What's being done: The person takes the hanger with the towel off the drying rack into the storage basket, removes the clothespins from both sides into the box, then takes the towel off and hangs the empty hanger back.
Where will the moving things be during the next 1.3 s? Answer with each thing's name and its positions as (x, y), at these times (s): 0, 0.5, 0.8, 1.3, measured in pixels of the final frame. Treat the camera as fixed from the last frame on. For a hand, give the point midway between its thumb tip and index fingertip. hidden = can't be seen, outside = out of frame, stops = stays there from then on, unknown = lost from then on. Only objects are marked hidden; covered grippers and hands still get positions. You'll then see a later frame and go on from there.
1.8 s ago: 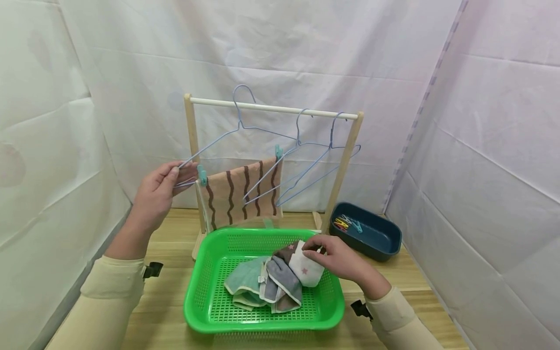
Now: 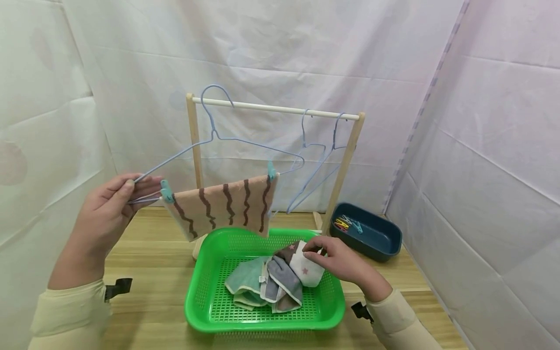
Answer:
blue wire hanger: (215, 138) (220, 147) (227, 156) (244, 163)
peach towel with brown wavy stripes: (222, 207) (227, 216) (232, 233) (244, 236)
teal clothespin: (271, 171) (279, 186) (285, 195) (296, 205)
teal clothespin: (166, 193) (168, 200) (173, 203) (189, 209)
left hand: (139, 183) (142, 188) (149, 191) (167, 195)

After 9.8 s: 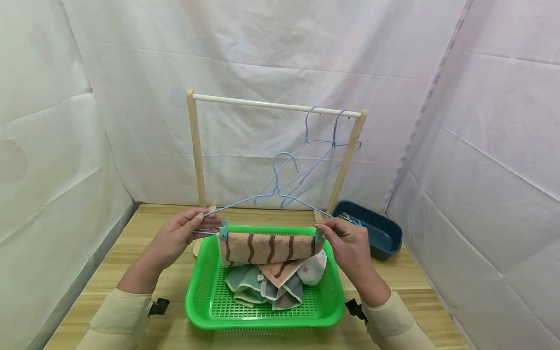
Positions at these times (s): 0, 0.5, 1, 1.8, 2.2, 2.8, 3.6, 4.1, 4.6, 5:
teal clothespin: (318, 233) (321, 228) (326, 223) (353, 212) (362, 207) (362, 207) (358, 210) (352, 213) hidden hidden
right hand: (318, 227) (320, 222) (326, 220) (355, 206) (363, 200) (361, 199) (353, 203) (350, 210) (352, 219) (352, 225)

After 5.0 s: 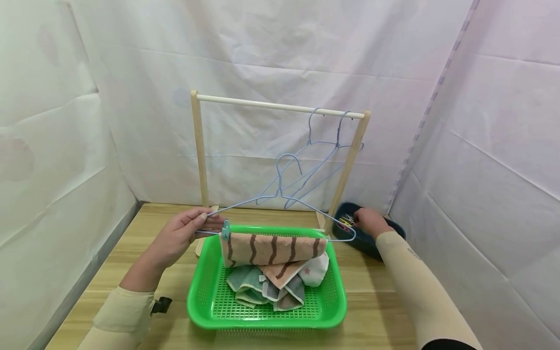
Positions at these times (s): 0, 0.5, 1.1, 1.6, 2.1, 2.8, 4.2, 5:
peach towel with brown wavy stripes: (274, 250) (274, 250) (273, 249) (274, 249) (274, 250) (274, 250) (273, 249) (260, 258)
right hand: (355, 227) (357, 231) (356, 232) (356, 231) (357, 232) (355, 223) (287, 219) (237, 229)

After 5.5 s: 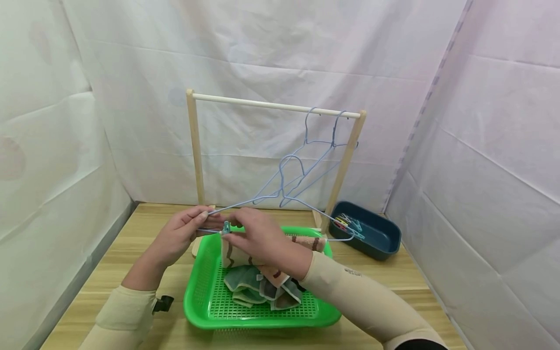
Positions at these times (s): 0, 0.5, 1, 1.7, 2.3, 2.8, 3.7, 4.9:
peach towel with brown wavy stripes: (243, 257) (238, 259) (237, 260) (238, 259) (240, 257) (246, 256) (261, 252) (269, 247)
teal clothespin: (227, 229) (226, 231) (227, 232) (229, 231) (228, 228) (230, 230) (249, 224) (277, 214)
right hand: (223, 231) (221, 237) (222, 237) (220, 234) (222, 232) (228, 227) (245, 221) (272, 222)

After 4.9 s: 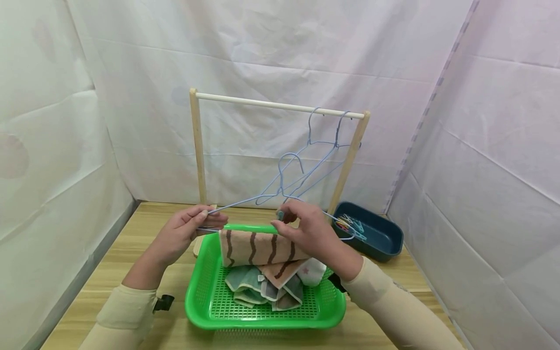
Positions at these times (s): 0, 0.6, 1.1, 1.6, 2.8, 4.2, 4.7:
teal clothespin: (280, 215) (287, 214) (298, 213) (318, 200) (354, 180) (371, 200) (377, 208)
right hand: (275, 223) (282, 221) (293, 217) (313, 204) (350, 182) (369, 205) (375, 217)

